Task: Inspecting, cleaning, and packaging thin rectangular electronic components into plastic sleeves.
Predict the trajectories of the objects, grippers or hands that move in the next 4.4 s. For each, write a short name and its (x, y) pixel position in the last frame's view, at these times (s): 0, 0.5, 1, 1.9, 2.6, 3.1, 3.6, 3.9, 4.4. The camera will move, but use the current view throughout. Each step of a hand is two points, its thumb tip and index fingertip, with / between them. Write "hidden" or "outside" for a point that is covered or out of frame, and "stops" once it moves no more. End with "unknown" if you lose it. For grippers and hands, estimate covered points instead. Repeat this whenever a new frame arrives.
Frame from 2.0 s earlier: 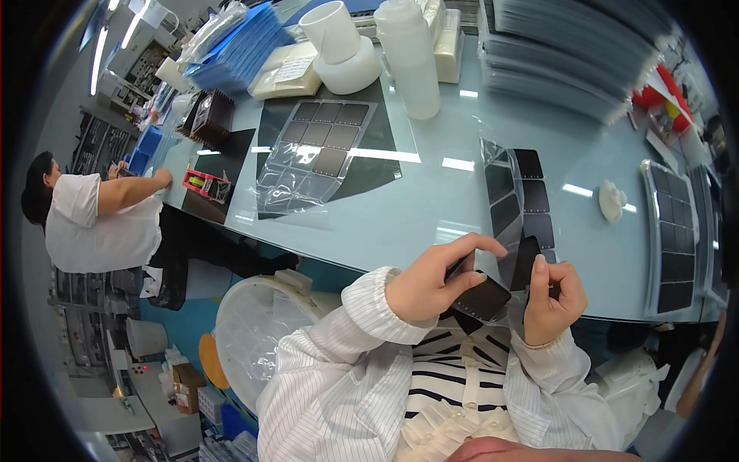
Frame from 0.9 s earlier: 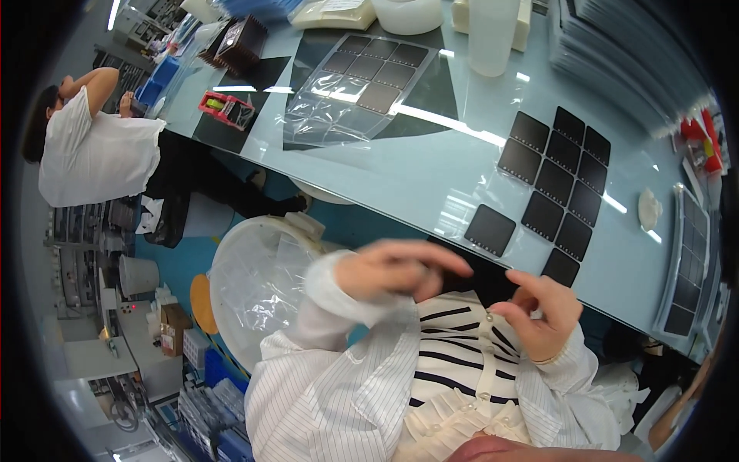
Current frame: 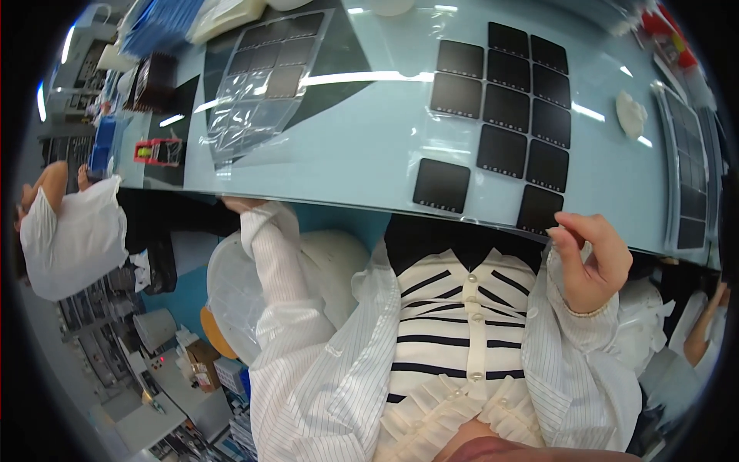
clear film sheet with grid of black panels: (503, 115) (498, 113) (495, 139) (472, 165) (459, 188) (468, 201) (470, 202) (470, 203) (476, 189)
left hand: (217, 193)/(233, 172) (302, 155)/(304, 129) (376, 191)/(365, 154) (382, 241)/(365, 165) (367, 266)/(352, 175) (369, 287)/(361, 180) (375, 293)/(373, 191) (372, 296)/(372, 192) (382, 278)/(371, 175)
right hand: (555, 230)/(565, 216) (530, 247)/(540, 222) (530, 287)/(526, 269) (549, 266)/(567, 226) (549, 262)/(579, 194) (545, 278)/(577, 210) (547, 275)/(570, 211) (548, 275)/(571, 212) (549, 266)/(574, 203)

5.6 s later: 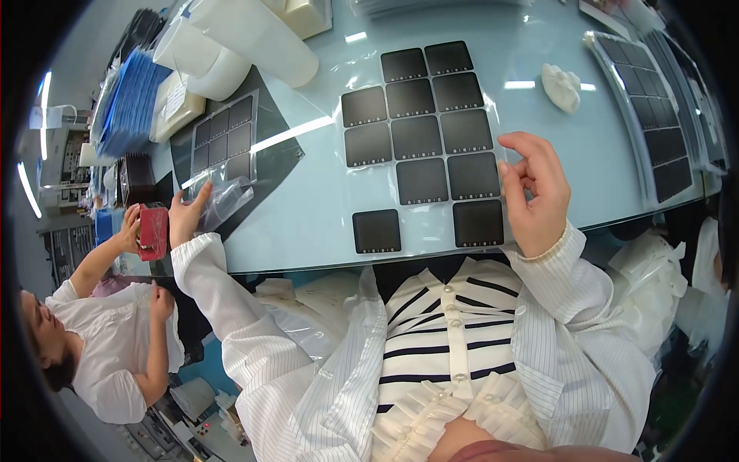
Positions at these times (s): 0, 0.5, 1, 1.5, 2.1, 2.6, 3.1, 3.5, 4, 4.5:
crinkled clear film with a few black panels: (222, 162) (222, 165) (226, 221) (239, 215) (241, 225) (259, 294) (264, 343) (289, 331) (272, 331) (274, 327)
black rectangular panel: (238, 169) (241, 162) (249, 227) (263, 232) (266, 240) (293, 305) (348, 352) (395, 285) (434, 224) (420, 222)
black rectangular panel: (239, 140) (240, 134) (246, 197) (255, 199) (260, 206) (290, 269) (321, 326) (360, 336) (343, 327) (345, 322)
black rectangular panel: (218, 150) (220, 145) (225, 211) (229, 212) (236, 216) (248, 275) (271, 323) (292, 312) (275, 309) (276, 304)
left hand: (205, 185)/(179, 194) (208, 227)/(201, 225) (192, 289)/(191, 268) (240, 305)/(265, 283) (251, 254)/(279, 258) (266, 342)/(275, 311) (341, 391)/(350, 351) (307, 390)/(332, 372) (293, 391)/(317, 364) (299, 391)/(318, 356)
right hand: (510, 168)/(509, 142) (516, 164)/(524, 133) (526, 165)/(536, 135) (528, 169)/(535, 138) (526, 170)/(531, 139) (473, 320)/(477, 284) (365, 380)/(346, 336) (455, 217)/(446, 200) (436, 239)/(426, 218) (435, 247)/(428, 221)

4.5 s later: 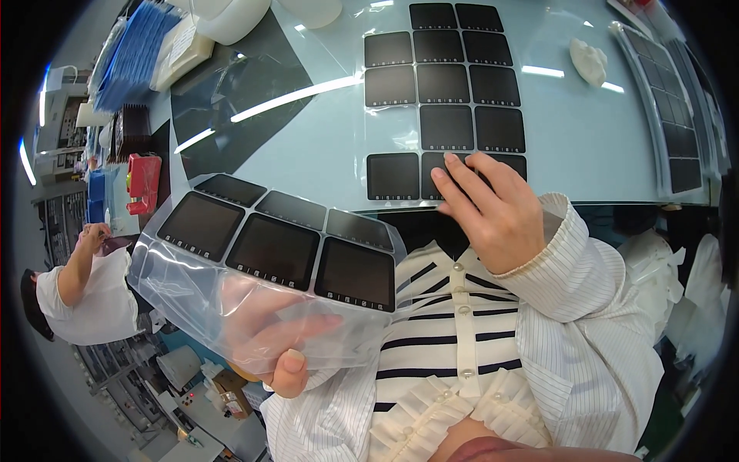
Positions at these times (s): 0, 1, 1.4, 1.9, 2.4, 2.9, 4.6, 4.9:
crinkled clear film with a few black panels: (268, 277) (272, 293) (277, 289) (255, 257) (265, 269) (275, 259) (178, 111) (218, 98)
black rectangular panel: (356, 274) (372, 278) (370, 220) outside (386, 128) stops
black rectangular panel: (273, 251) (304, 264) (304, 247) (242, 246) (265, 238) (284, 231) (392, 12) (381, 28)
left hand: (292, 358)/(317, 318) (343, 344)/(373, 304) (352, 313)/(378, 278) (265, 328)/(286, 288) (276, 328)/(308, 289) (291, 320)/(316, 289) (156, 162)/(177, 114) (190, 116)/(234, 101)
right hand: (453, 205)/(449, 174) (396, 285)/(367, 263) (392, 210)/(387, 221) outside (400, 151)/(398, 131) (398, 152)/(395, 133) (414, 21)/(413, 13) (400, 43)/(400, 31)

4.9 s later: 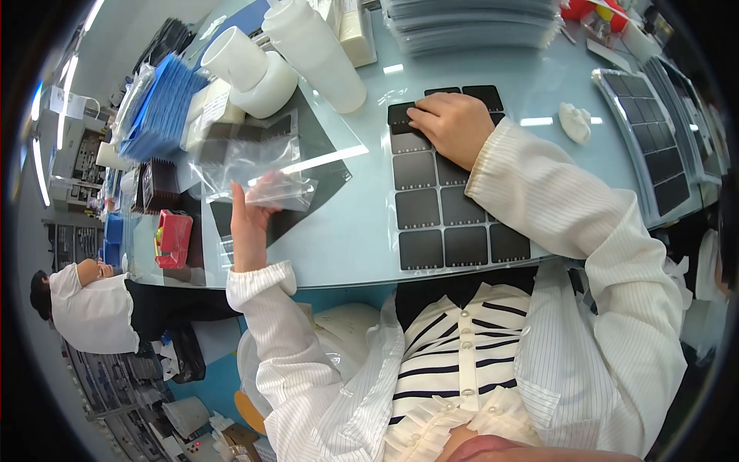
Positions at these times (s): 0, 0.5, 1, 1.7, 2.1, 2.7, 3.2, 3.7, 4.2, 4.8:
crinkled clear film with a few black panels: (254, 167) (269, 185) stops
crumpled white wiping cloth: (574, 122) (574, 122) (574, 122) (571, 120) (483, 175) (417, 199) (477, 119) (407, 238) (418, 177) (392, 226)
left hand: (232, 184)/(271, 173) (245, 205)/(280, 256) (338, 262)/(360, 281) (386, 227)/(390, 187) (378, 225)/(382, 183) (370, 228)/(371, 185) (349, 215)/(355, 189) (325, 216)/(331, 192) (316, 214)/(316, 186) (320, 215)/(324, 194)
right hand: (418, 125)/(417, 114) (417, 117)/(415, 108) (427, 115)/(422, 106) (567, 127)/(572, 103) (490, 177)/(478, 158) (426, 202)/(428, 186) (471, 116)/(481, 109) (413, 222)/(409, 206) (424, 171)/(422, 157) (401, 226)/(396, 206)

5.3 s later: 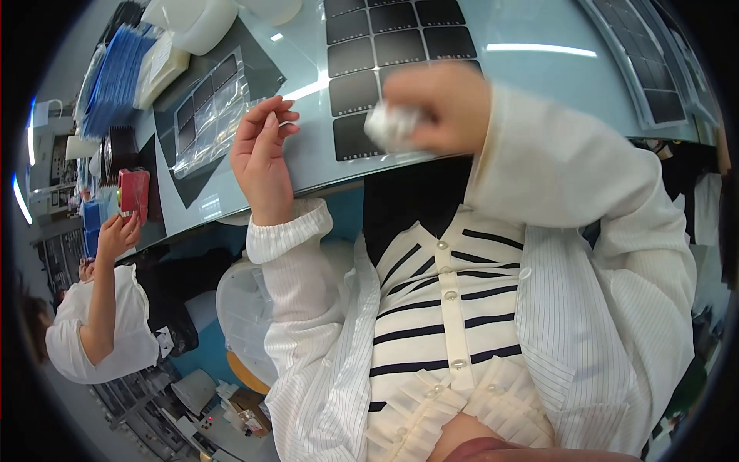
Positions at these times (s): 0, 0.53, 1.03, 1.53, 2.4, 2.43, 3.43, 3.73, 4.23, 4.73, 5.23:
clear film sheet with grid of black panels: (400, 50) (400, 50) (399, 50) (400, 101) (406, 113) (405, 119) (400, 117) (402, 114) (401, 107) stops
crumpled white wiping cloth: (393, 126) (476, 39) (402, 136) (424, 65) (329, 49) (321, 69) (406, 109) (401, 71) (450, 75) (414, 20) (329, 118)
black rectangular panel: (418, 128) (418, 128) (412, 156) (406, 187) stops
black rectangular panel: (354, 92) (354, 92) (357, 89) (349, 140) (350, 146) (349, 146) (350, 144) (350, 143) (348, 145) (352, 142) (349, 155)
black rectangular panel: (346, 2) (346, 2) (346, 1) (346, 30) (349, 29) (350, 37) (348, 43) (348, 41) stops
left hand: (270, 119)/(277, 101) (287, 98)/(294, 85) (332, 114)/(323, 102) (318, 173)/(322, 146) (323, 183)/(325, 131) (323, 183)/(326, 132) (316, 180)/(322, 128) (317, 178)/(322, 127) (319, 173)/(322, 127) (318, 168)/(300, 111) (316, 167)/(296, 111)
right hand: (403, 128)/(402, 107) (460, 56)/(468, 40) (408, 124)/(410, 99) (430, 80)/(437, 63) (350, 56)/(351, 36) (346, 60)/(346, 40) (425, 79)/(432, 60) (417, 80)/(421, 56) (458, 109)/(462, 89) (409, 46)/(416, 32) (346, 115)/(341, 91)

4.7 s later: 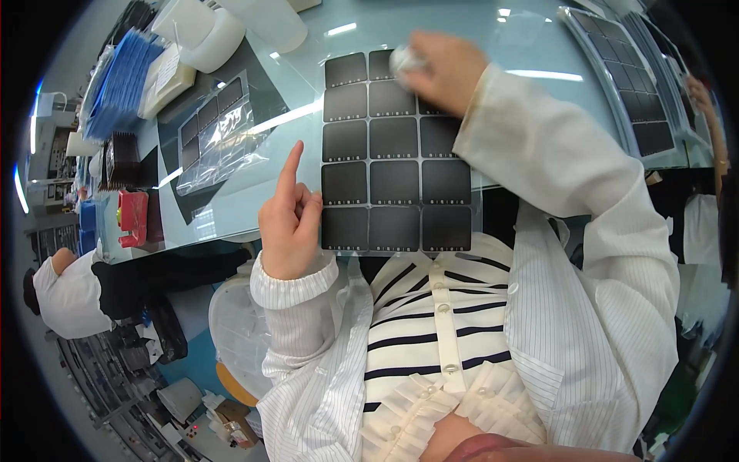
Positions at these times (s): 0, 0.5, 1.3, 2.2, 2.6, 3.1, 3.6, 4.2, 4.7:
clear film sheet with grid of black panels: (394, 140) (390, 141) (407, 159) (627, 89) (620, 78) (639, 48) (639, 48) (639, 48) hidden
crumpled white wiping cloth: (405, 64) (323, 158) (493, 30) (493, 30) (493, 30) (493, 30) (493, 30) (493, 30) hidden
black rectangular panel: (394, 229) (392, 229) (452, 235) (653, 149) (652, 136) hidden hidden hidden hidden
black rectangular panel: (344, 184) (341, 195) (390, 216) (621, 122) (617, 110) hidden hidden hidden hidden
black rectangular panel: (345, 69) (344, 72) (329, 103) (575, 33) (572, 26) (591, 17) (591, 17) (591, 17) hidden
left hand: (313, 203)/(296, 148) (311, 202)/(293, 149) (373, 245)/(392, 201) (371, 154)/(390, 138) (384, 150)/(398, 137) (384, 155)/(400, 139) (384, 151)/(400, 134) (381, 149)/(397, 133) (327, 120)/(378, 99)
right hand: (400, 87)/(407, 73) (339, 153)/(335, 130) (513, 266)/(508, 250) (674, 146)/(677, 156) (666, 134)/(664, 141) unknown

